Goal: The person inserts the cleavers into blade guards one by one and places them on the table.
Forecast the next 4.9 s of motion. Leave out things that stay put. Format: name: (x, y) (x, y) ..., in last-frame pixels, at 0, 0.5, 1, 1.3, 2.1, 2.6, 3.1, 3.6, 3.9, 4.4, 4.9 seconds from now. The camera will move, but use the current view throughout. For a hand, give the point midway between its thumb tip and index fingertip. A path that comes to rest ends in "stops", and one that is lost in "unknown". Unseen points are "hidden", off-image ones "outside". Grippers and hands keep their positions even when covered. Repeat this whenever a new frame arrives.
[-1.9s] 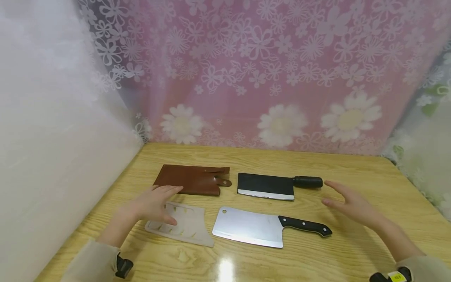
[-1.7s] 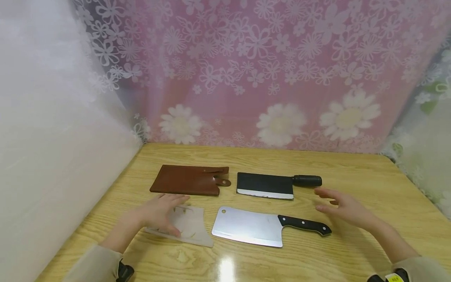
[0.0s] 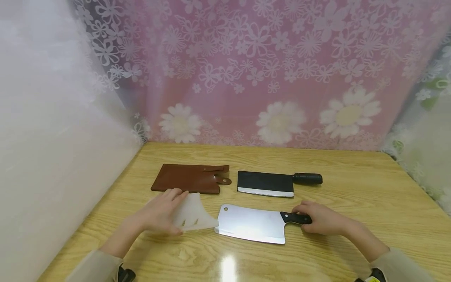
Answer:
translucent white plastic blade guard: (180, 215) (189, 210) (198, 208) (200, 209) (200, 208) (202, 206) (204, 206) (205, 211) (206, 215) (211, 220) (207, 224)
silver cleaver with riveted black handle: (264, 224) (272, 213) (273, 195) (272, 198) (273, 198) (274, 197) (277, 209) (281, 216) (282, 222) (285, 228) (284, 237)
left hand: (191, 210) (202, 208) (214, 208) (216, 208) (216, 208) (218, 205) (218, 205) (220, 210) (220, 214) (227, 221) (227, 226)
right hand: (300, 219) (306, 210) (308, 200) (308, 201) (309, 201) (305, 200) (308, 206) (311, 211) (309, 215) (312, 217) (312, 227)

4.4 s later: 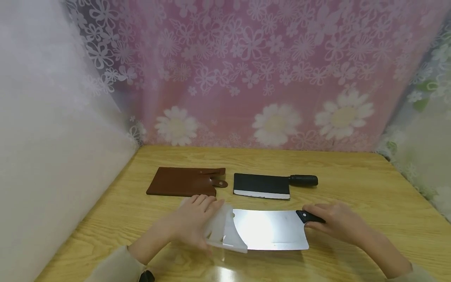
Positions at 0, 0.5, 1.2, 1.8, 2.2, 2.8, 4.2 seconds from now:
translucent white plastic blade guard: (207, 223) (203, 227) (197, 235) (205, 229) (207, 224) (213, 222) (223, 223)
silver cleaver with riveted black handle: (280, 230) (280, 238) (274, 246) (257, 234) (257, 229) (252, 227) (247, 227)
left hand: (223, 224) (223, 229) (218, 237) (227, 230) (227, 225) (233, 223) (243, 224)
right hand: (307, 218) (307, 229) (301, 236) (287, 227) (289, 221) (285, 221) (279, 222)

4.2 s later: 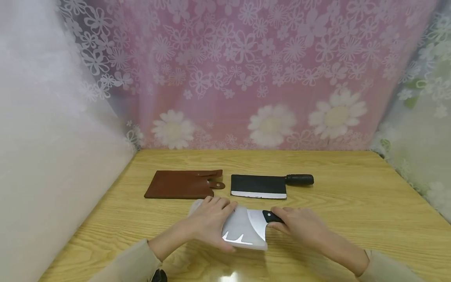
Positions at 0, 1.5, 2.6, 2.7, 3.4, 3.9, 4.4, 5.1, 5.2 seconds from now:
silver cleaver with riveted black handle: (244, 227) (237, 224) (230, 227) stops
left hand: (240, 225) (228, 220) (221, 223) (220, 218) (191, 177) (196, 183) (195, 184) (189, 185) (189, 186)
right hand: (275, 221) (268, 217) (263, 217) (267, 212) (310, 174) (303, 168) (296, 173) (293, 179) (293, 179)

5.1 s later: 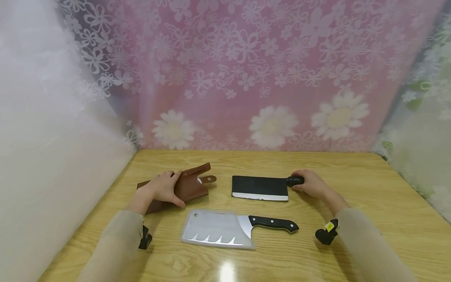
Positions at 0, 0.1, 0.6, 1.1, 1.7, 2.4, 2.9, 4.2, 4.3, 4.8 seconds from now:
brown leather sheath: (176, 190) (177, 190) (188, 188) (198, 186) (207, 186) (210, 186) (209, 186) (223, 186) stops
black-bladed cleaver: (268, 188) (268, 188) (268, 185) (273, 180) (266, 183) (260, 187) (254, 185) (244, 184) (242, 184) (237, 183)
left hand: (189, 186) (190, 187) (199, 186) (210, 186) (219, 185) (223, 186) (222, 186) (235, 186) stops
right hand: (295, 181) (295, 181) (298, 181) (304, 175) (298, 174) (297, 179) (296, 172) (275, 170) stops

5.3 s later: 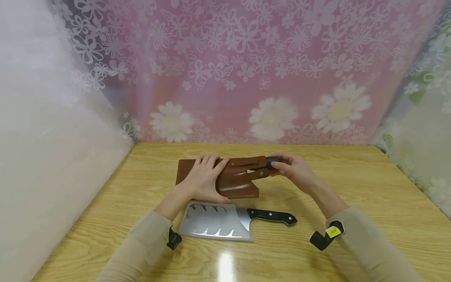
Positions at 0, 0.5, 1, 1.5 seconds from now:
right hand: (274, 159) (271, 160) (274, 163) (273, 172)

